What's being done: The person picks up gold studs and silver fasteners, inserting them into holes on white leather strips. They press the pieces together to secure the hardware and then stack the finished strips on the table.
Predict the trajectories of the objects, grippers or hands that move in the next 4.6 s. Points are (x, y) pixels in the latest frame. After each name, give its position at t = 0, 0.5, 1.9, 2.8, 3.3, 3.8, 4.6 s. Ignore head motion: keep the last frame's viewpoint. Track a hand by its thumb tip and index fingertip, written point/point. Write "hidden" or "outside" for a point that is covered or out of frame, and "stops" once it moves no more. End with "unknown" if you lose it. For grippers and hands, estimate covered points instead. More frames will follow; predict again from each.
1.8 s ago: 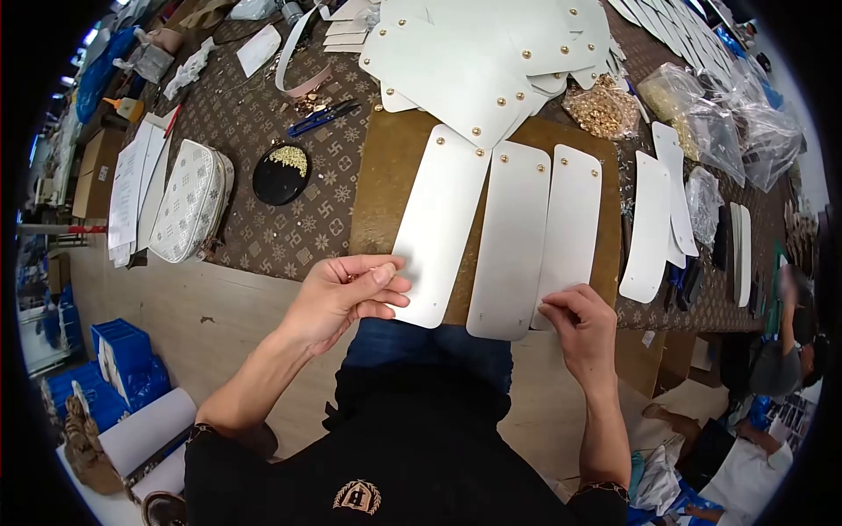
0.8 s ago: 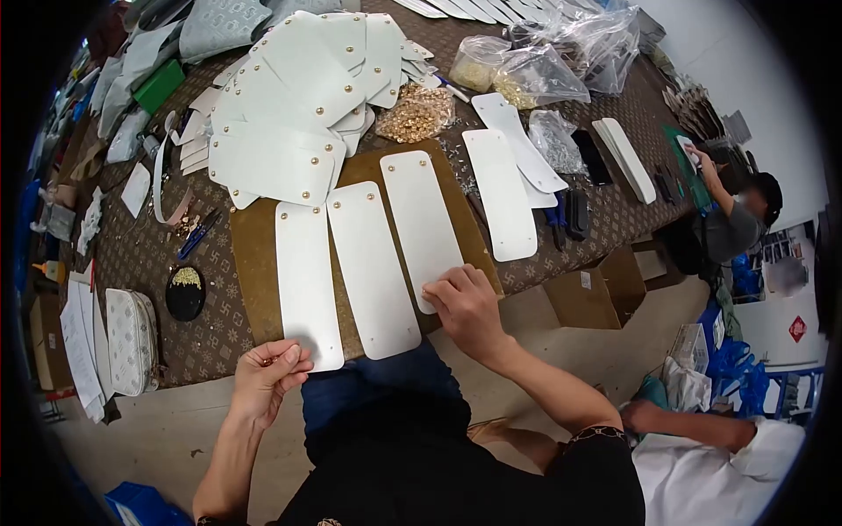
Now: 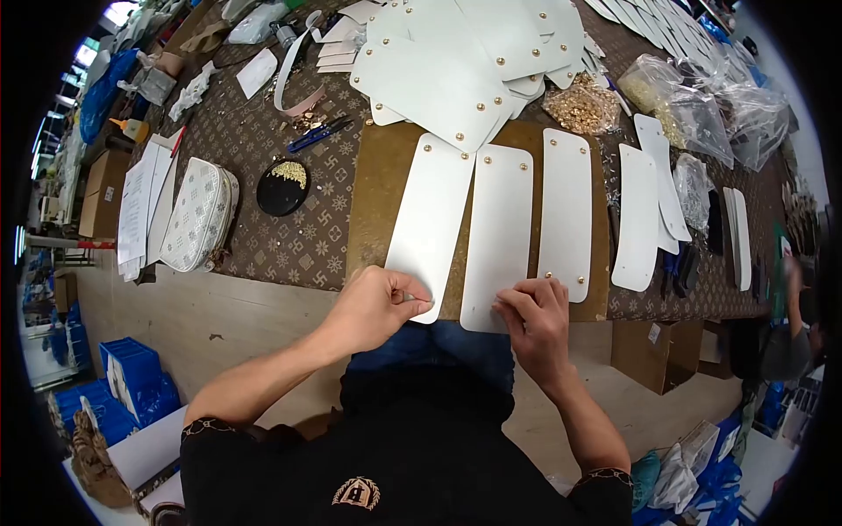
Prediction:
white leather strip with gold studs: (499, 237) (499, 236) (503, 214) stops
handful of gold studs: hidden hidden (445, 291) (427, 288) (440, 292) (455, 305) (425, 317)
left hand: (425, 307)/(421, 303) (427, 302)/(420, 297) (436, 253)/(476, 252) (436, 265)/(462, 251) (451, 261)/(474, 256) (462, 276)/(486, 273) (434, 288)/(459, 283)
right hand: (502, 304)/(506, 297) (503, 307)/(507, 300) (469, 297)/(467, 281) (525, 282)/(523, 277) (525, 278)/(529, 279) (486, 300)/(480, 284) (490, 294)/(494, 286)

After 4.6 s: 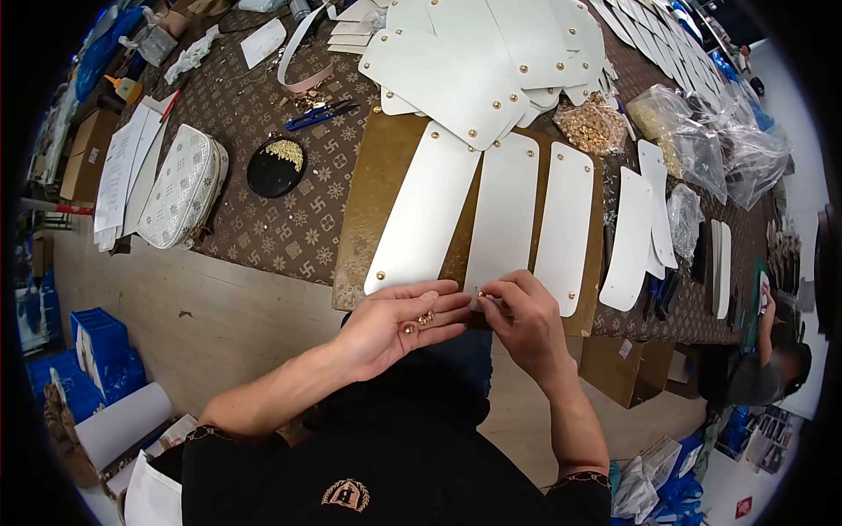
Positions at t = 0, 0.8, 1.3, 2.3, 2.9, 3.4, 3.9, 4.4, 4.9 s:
white leather strip with gold studs: (425, 210) (425, 210) (425, 210) (461, 223) (470, 231) (483, 255) (587, 39) hidden hidden
white leather strip with gold studs: (504, 221) (504, 221) (504, 221) (520, 219) (562, 233) (498, 250) (598, 45) hidden hidden
white leather strip with gold studs: (563, 227) (563, 227) (564, 228) (568, 217) (594, 237) (505, 246) (602, 53) (529, 18) (529, 18)
white leather strip with punched holes: (630, 239) (630, 239) (630, 239) (630, 239) (630, 239) (630, 239) (636, 242) (642, 244) (652, 235)
handful of gold studs: (418, 321) (405, 302) hidden hidden hidden hidden hidden hidden hidden
left hand: (432, 292)/(455, 288) (413, 271)/(444, 265) (377, 229)/(391, 237) (416, 241)/(426, 249) (431, 250)/(438, 256) (463, 267)/(466, 271) (454, 248)/(466, 259) (455, 243)/(468, 256) (432, 215)/(443, 224)
right hand: (485, 302)/(490, 295) (486, 295)/(484, 291) (551, 270)/(600, 241) (576, 240)/(573, 226) (590, 257)/(592, 233) (517, 276)/(522, 261) (653, 80)/(641, 57) (615, 220)/(657, 215) (628, 221)/(661, 194)

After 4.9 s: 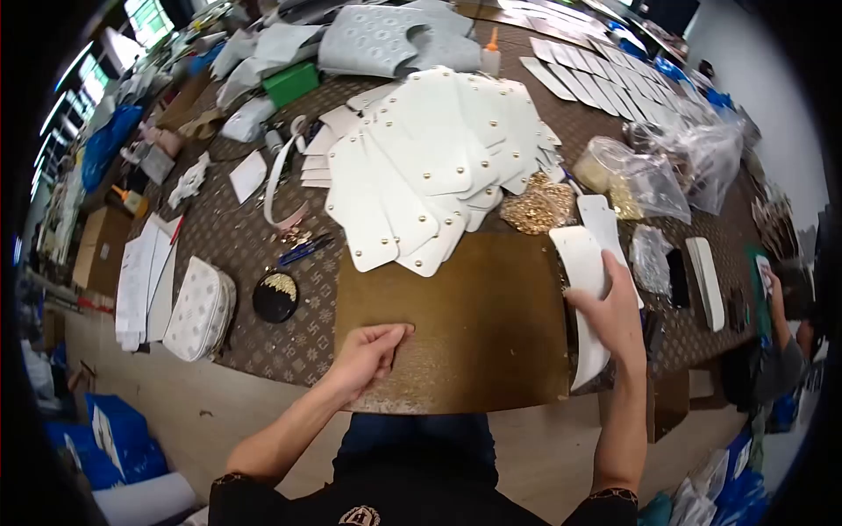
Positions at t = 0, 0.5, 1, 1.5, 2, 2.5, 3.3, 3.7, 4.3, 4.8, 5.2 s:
white leather strip with punched holes: (585, 305) (441, 339) (426, 313) (426, 313) (421, 308) (395, 325) (397, 326) (402, 325) (381, 314) stops
white leather strip with punched holes: (608, 243) (608, 243) hidden hidden hidden hidden (482, 326) (455, 325) (456, 327) (443, 331) (436, 333)
white leather strip with punched holes: (617, 303) (617, 303) (617, 303) (617, 303) (617, 303) (617, 303) (617, 303) (617, 303) (613, 257) (656, 254) (499, 330)
left hand: (400, 329)/(412, 334) (404, 248)/(406, 256) (427, 182)/(423, 182) (435, 283)/(426, 283) (459, 357)/(443, 347) (425, 376)/(416, 366) (381, 328)/(364, 302) (386, 334)/(371, 302) (476, 354)/(481, 329) (468, 357)/(470, 340) (462, 341)/(463, 334)
right hand: (572, 294)/(605, 255) (418, 361)/(438, 301) (398, 317)/(416, 261) (410, 304)/(436, 253) (484, 247)/(509, 213) (550, 200)/(546, 193) (508, 350)/(493, 338) (471, 356)/(481, 331) (601, 291)/(625, 287) (664, 280)/(660, 285) (535, 360)/(537, 341)

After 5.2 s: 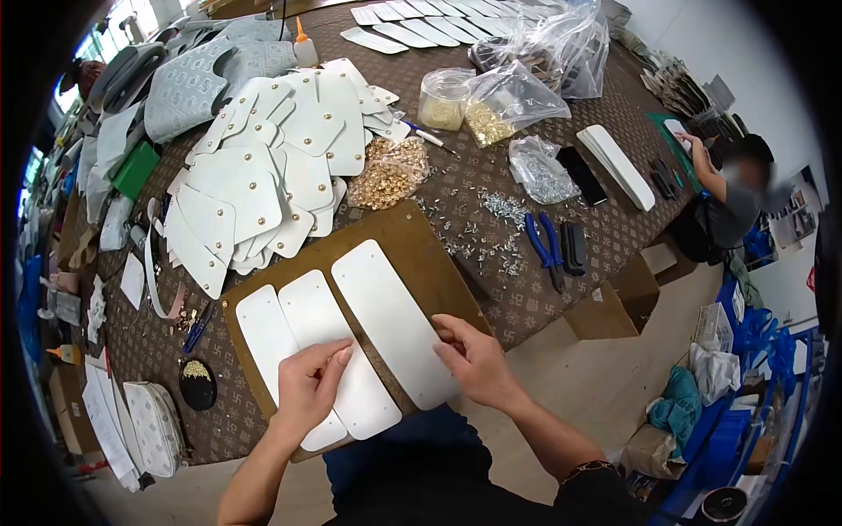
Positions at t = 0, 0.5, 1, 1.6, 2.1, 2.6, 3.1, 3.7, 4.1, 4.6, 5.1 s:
handful of gold studs: hidden hidden hidden hidden (301, 394) (301, 386) (284, 377) (274, 389) hidden hidden hidden
left hand: (352, 357)/(351, 347) (268, 353)/(289, 351) (282, 355)/(297, 348) (286, 365)/(299, 361) (277, 368)/(289, 358) (270, 367)/(293, 339) (256, 368)/(286, 338) (255, 372)/(273, 352) (227, 349)/(240, 341) (239, 318)/(242, 317) (248, 325)/(248, 321)
right hand: (440, 340)/(435, 318) (508, 208)/(512, 191) (484, 207)/(483, 195) (471, 195)/(473, 195) (442, 217)/(439, 206) (310, 386)/(297, 379) (345, 304)/(342, 298) (368, 257)/(368, 252) (365, 264)/(366, 259) (381, 255)/(386, 253) (387, 241)/(391, 237)

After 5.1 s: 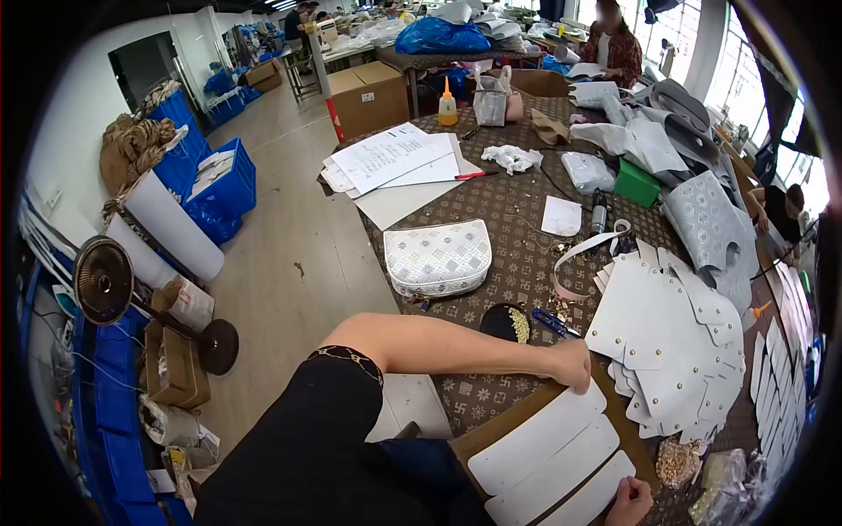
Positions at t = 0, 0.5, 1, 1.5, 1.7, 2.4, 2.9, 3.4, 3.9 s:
handful of gold studs: hidden hidden hidden (576, 441) (571, 453) (560, 425) (564, 414) (569, 402) hidden
left hand: (577, 391)/(578, 388) (576, 388)/(578, 382) (585, 381)/(580, 381) (592, 419)/(604, 438) (592, 432)/(602, 453) (581, 413)/(585, 423) (572, 401)/(576, 407) (575, 419)/(583, 421) (596, 410)/(590, 414)
right hand: (630, 478)/(632, 479) (630, 473)/(633, 474) (629, 482)/(633, 480) (587, 460)/(596, 451) (583, 461)/(590, 453) (623, 465)/(625, 463) (619, 465)/(622, 464) stops

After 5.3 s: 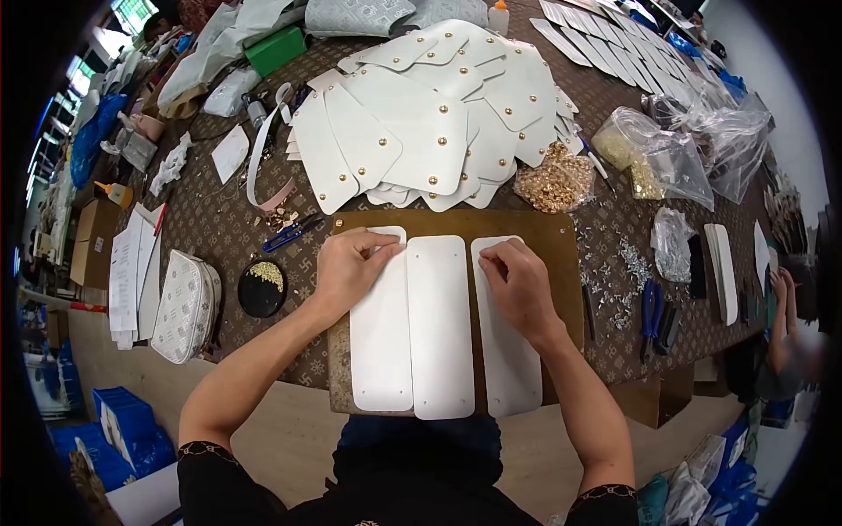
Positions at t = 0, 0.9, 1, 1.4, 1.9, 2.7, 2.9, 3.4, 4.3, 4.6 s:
handful of gold studs: hidden hidden hidden hidden (540, 187) (456, 334) (417, 333) (374, 333) (375, 327) (390, 325)
left hand: (395, 248)/(392, 239) (396, 249)/(389, 246) (397, 250)/(389, 246) (396, 247)/(389, 246) (441, 237)/(470, 260) (445, 303)/(479, 306) (414, 307)/(446, 304) (369, 319)/(399, 301) (366, 308)/(398, 296) (376, 301)/(410, 294)
right hand: (486, 261)/(490, 261) (546, 193)/(563, 193) (539, 197)/(558, 196) (542, 187)/(545, 185) (540, 192)/(535, 184) (463, 325)/(456, 311) (469, 279)/(466, 269) (456, 257)/(459, 251) (455, 259)/(457, 255) (413, 305)/(405, 292)

